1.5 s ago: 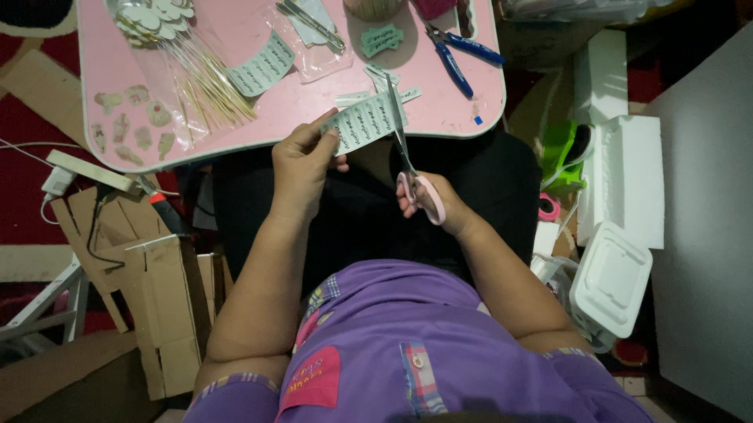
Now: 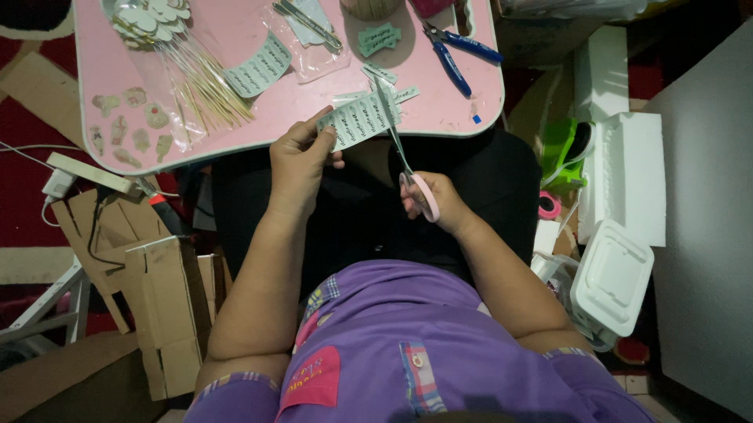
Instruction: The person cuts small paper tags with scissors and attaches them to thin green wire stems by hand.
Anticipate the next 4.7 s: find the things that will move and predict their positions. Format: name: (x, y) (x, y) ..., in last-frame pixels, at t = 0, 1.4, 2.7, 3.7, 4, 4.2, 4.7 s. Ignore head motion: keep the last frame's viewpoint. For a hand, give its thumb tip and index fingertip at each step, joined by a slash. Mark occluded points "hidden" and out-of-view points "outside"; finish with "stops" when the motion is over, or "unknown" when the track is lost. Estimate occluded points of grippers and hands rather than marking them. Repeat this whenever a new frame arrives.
right hand: (403, 185)/(400, 196) (403, 180)/(408, 191) (402, 170)/(390, 184) (396, 176)/(396, 187) stops

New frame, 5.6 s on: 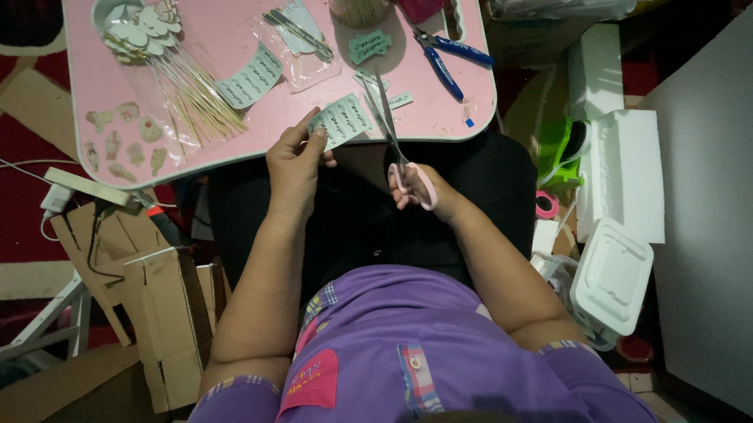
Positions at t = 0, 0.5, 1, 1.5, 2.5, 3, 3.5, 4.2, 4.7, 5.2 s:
pink-handled scissors: (399, 155) (394, 155) (389, 161) (390, 162) (389, 162) (389, 162) (390, 163) (389, 160) (387, 165) (386, 167)
left hand: (322, 131)/(315, 111) (319, 126)/(312, 106) (334, 132)/(328, 110) (334, 133)/(328, 111) (336, 133)/(330, 110) (333, 133)/(327, 111) (332, 132)/(327, 110) (331, 131)/(324, 111) (328, 128)/(322, 109) (339, 132)/(333, 110)
right hand: (405, 165)/(389, 184) (404, 176)/(380, 184) (395, 183)/(381, 189) (394, 186)/(381, 191) (394, 185)/(384, 189) (392, 187)/(386, 192) (387, 187)/(392, 196) (385, 183)/(396, 194) (390, 189)/(379, 192) (389, 192)/(380, 196)

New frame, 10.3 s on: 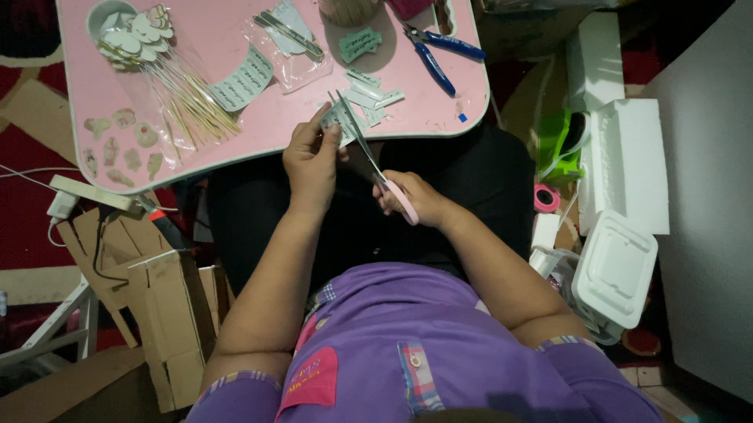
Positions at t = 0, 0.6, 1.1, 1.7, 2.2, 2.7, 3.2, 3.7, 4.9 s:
left hand: (335, 126)/(323, 105) (340, 127)/(329, 106) (340, 128)/(332, 107) (339, 126)/(326, 104) (336, 125)/(322, 104) (337, 123)/(321, 106) (335, 123)/(335, 124) stops
right hand: (377, 197)/(377, 197) (380, 197)/(377, 197) (378, 195)/(380, 197) (375, 196)/(382, 200) (373, 195)/(386, 201) (375, 191)/(386, 196) (376, 187)/(386, 193) (375, 186)/(386, 194) (385, 181)/(387, 189)

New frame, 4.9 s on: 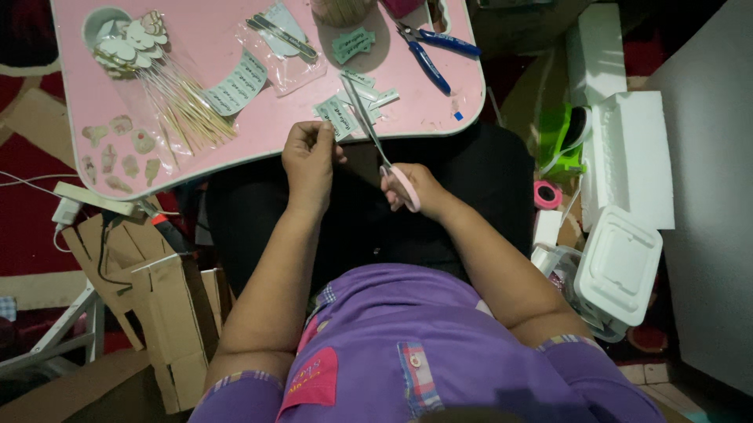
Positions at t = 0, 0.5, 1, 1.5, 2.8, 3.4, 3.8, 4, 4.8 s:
pink-handled scissors: (384, 157) (378, 162) (374, 161) (375, 161) (374, 160) (374, 158) (382, 153) (391, 141) (402, 138)
left hand: (327, 126)/(329, 128) (328, 121)/(331, 123) (338, 121)/(340, 124) (339, 122)/(340, 125) (336, 117)/(338, 121) (336, 117)/(339, 120) (334, 112)/(337, 115) (333, 109)/(331, 107) (349, 120)/(336, 103)
right hand: (383, 181)/(385, 189) (377, 184)/(377, 191) (374, 186)/(374, 190) (374, 185)/(375, 191) (371, 188)/(382, 195) (371, 188)/(384, 195) (377, 179)/(386, 187) (389, 164)/(388, 176) (401, 155)/(392, 170)

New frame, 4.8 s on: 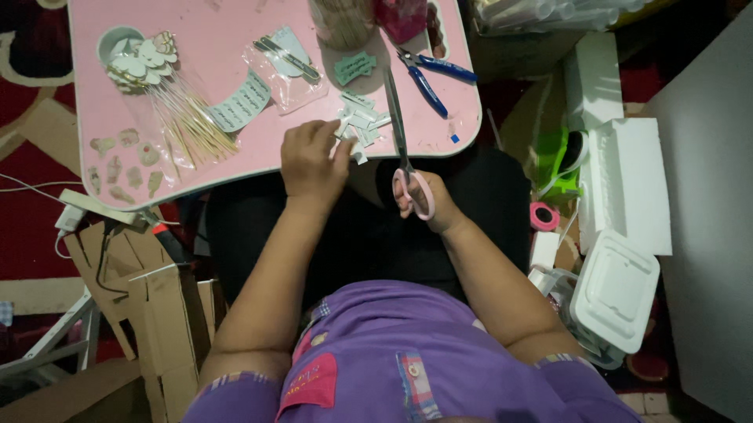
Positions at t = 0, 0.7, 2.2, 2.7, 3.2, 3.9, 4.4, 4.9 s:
pink-handled scissors: (404, 159) (405, 160) (403, 168) (400, 169) (384, 179) stops
printed paper tag sheet: (342, 127) (346, 103) hidden hidden hidden hidden hidden hidden
printed paper tag sheet: (241, 103) (241, 103) (242, 110) (264, 108) (308, 115) (347, 142) stops
left hand: (351, 141)/(339, 124) (344, 126)/(341, 119) (219, 121)/(205, 108) (243, 134)/(233, 123) (284, 143)/(276, 128) (318, 160)/(319, 140) stops
right hand: (401, 176)/(393, 189) (401, 177)/(395, 191) (400, 191)/(394, 196) (396, 200)/(391, 198) (385, 213)/(375, 204) (390, 207)/(378, 205) stops

